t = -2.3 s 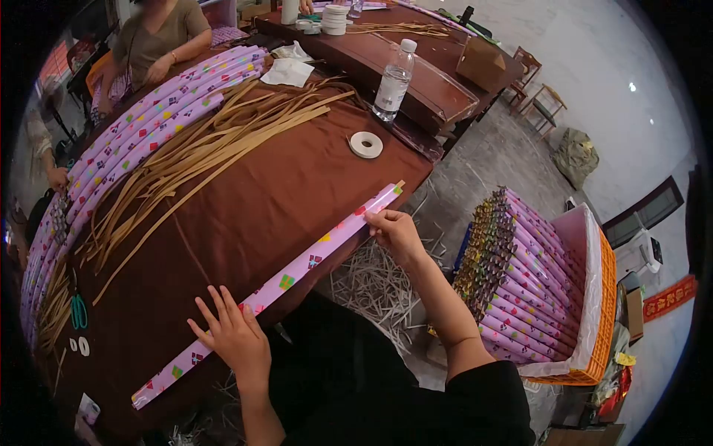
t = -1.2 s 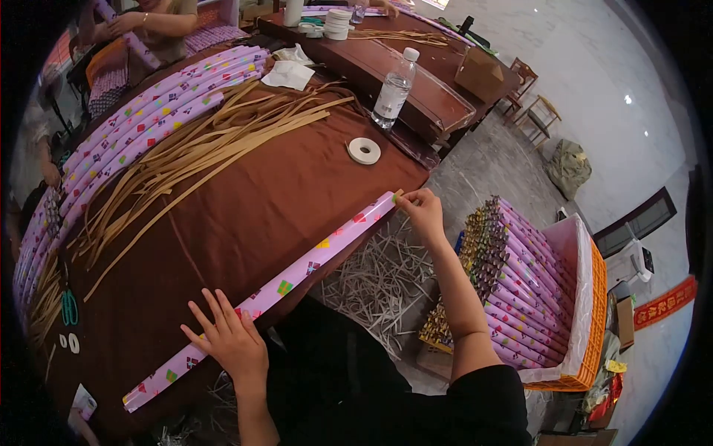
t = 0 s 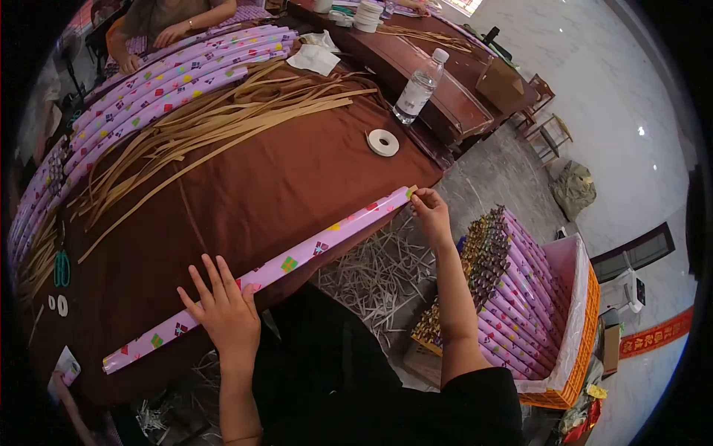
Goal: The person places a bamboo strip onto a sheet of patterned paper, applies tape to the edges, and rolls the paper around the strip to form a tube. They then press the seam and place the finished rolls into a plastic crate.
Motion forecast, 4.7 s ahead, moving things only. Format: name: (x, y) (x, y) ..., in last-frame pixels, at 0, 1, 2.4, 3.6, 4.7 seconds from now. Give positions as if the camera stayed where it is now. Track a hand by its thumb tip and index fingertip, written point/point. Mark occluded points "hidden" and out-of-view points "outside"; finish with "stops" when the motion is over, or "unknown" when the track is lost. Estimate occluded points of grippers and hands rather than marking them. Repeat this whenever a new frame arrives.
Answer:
purple patterned paper tube: (283, 265) (286, 261) (289, 256) (226, 292) (195, 311)
right hand: (414, 196)/(416, 194) (373, 218)/(418, 185) (331, 253)/(350, 205) (299, 239)/(297, 227) (299, 232)/(300, 217)

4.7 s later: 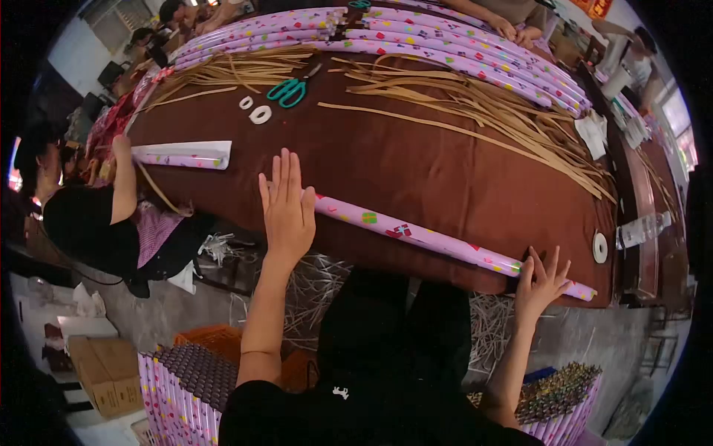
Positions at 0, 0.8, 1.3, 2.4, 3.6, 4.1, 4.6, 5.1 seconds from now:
purple patterned paper tube: (429, 241) (461, 250) (465, 249) (502, 300) (580, 415) outside hidden hidden
left hand: (307, 188)/(292, 156) (340, 192)/(338, 167) (340, 192)/(338, 167) (394, 202)/(398, 191) (469, 148)/(470, 137) (442, 154)/(440, 149) (448, 202)/(455, 190) (357, 278)/(361, 261)
right hand: (529, 260)/(534, 251) (367, 268)/(407, 215) (564, 296)/(593, 281) (554, 357)/(555, 351) (575, 401)/(574, 394) (575, 432)/(567, 427) (599, 410)/(603, 416) (413, 281)/(402, 275)

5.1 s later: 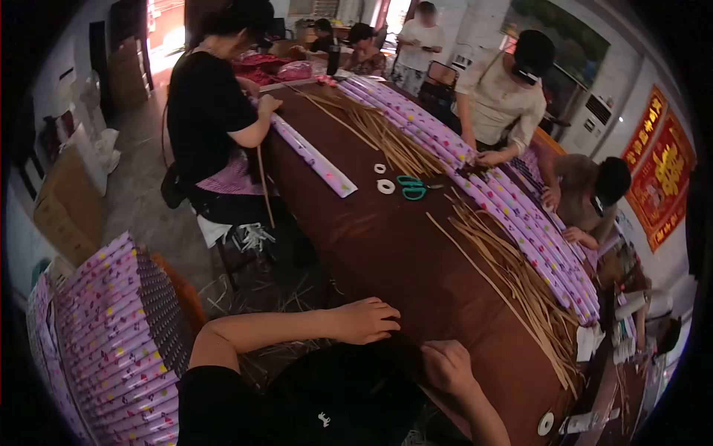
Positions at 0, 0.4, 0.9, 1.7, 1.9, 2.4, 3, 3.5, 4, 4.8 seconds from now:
bundle of purple patterned paper rolls: hidden hidden hidden hidden (107, 326) (102, 322) (120, 305) (250, 321) (334, 341) (487, 296)
left hand: (387, 337)/(398, 328) (320, 370)/(322, 361) (197, 348)/(195, 342) (132, 323)/(124, 298) (136, 326)/(130, 292) (138, 320)/(127, 285) (190, 279)/(187, 254) (356, 332)/(367, 302) (450, 444)/(455, 435) (531, 402)/(540, 398)
right hand: (427, 359)/(428, 349) (340, 384)/(325, 371) (354, 371)/(348, 348) (351, 372)/(348, 348) (352, 370)/(348, 347) (351, 373)/(348, 351) (340, 354)/(335, 330) (287, 339)/(289, 306) (334, 376)/(364, 346) (448, 374)/(450, 360)

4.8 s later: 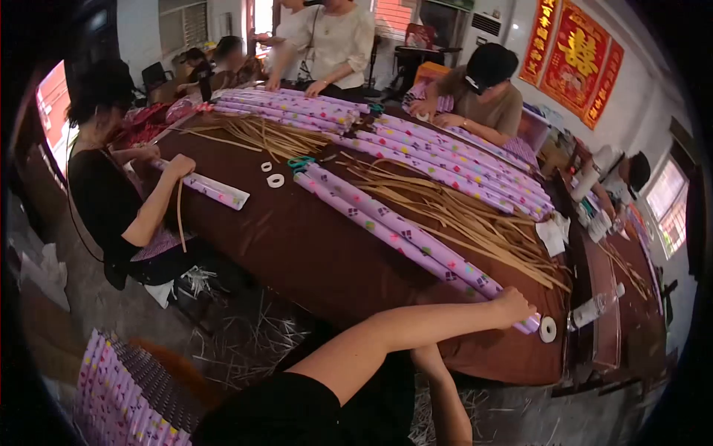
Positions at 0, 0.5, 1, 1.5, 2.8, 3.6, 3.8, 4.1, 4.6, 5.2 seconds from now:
bundle of purple patterned paper rolls: (407, 237) (407, 228) (418, 238) (424, 225) (445, 231) stops
purple patterned paper roll with loose flap: hidden hidden (402, 248) (410, 246) (419, 267) (399, 316) (386, 320) (380, 305) (399, 272) (436, 279)
left hand: (513, 319)/(520, 311) (509, 308)/(520, 290) (517, 304)/(526, 288) (449, 291)/(469, 278) (431, 283)/(438, 267) (383, 320)/(388, 304) (372, 314)/(374, 308) (373, 300)/(374, 296) (369, 302)/(379, 296) (339, 314)/(354, 302)
right hand: (398, 329)/(396, 314) (490, 325)/(486, 317) (504, 276)/(510, 261) (485, 276)/(486, 262) (451, 296)/(455, 275) (436, 337)/(426, 338) (421, 354)/(414, 346) (403, 341)/(399, 335) (385, 319)/(384, 310) (368, 293)/(377, 285)

